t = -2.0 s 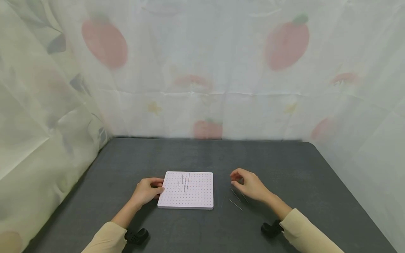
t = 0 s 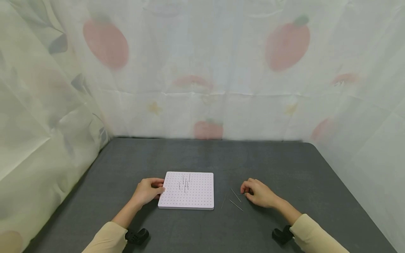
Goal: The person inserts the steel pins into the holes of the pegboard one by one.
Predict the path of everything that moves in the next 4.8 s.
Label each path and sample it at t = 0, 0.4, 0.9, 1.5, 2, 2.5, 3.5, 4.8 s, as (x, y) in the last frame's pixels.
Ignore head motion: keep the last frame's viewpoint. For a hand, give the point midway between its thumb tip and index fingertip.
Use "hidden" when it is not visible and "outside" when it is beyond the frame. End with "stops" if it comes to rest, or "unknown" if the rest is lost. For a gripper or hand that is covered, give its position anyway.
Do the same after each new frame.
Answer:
steel pin: (242, 194) (241, 194) (241, 194) (241, 195) (241, 191) (238, 184) (225, 179) hidden
right hand: (240, 195) (240, 196) (241, 197) (242, 197) (241, 194) (237, 185) (223, 179) unknown

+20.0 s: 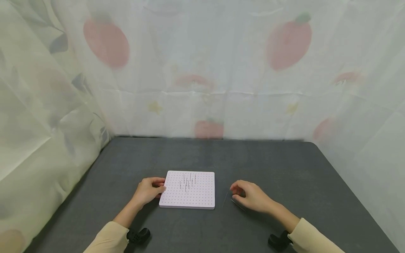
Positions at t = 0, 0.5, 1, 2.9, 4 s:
steel pin: (236, 204) (236, 204) (236, 204) (236, 200) (212, 182)
right hand: (228, 196) (233, 206) (232, 207) (232, 199) (211, 183)

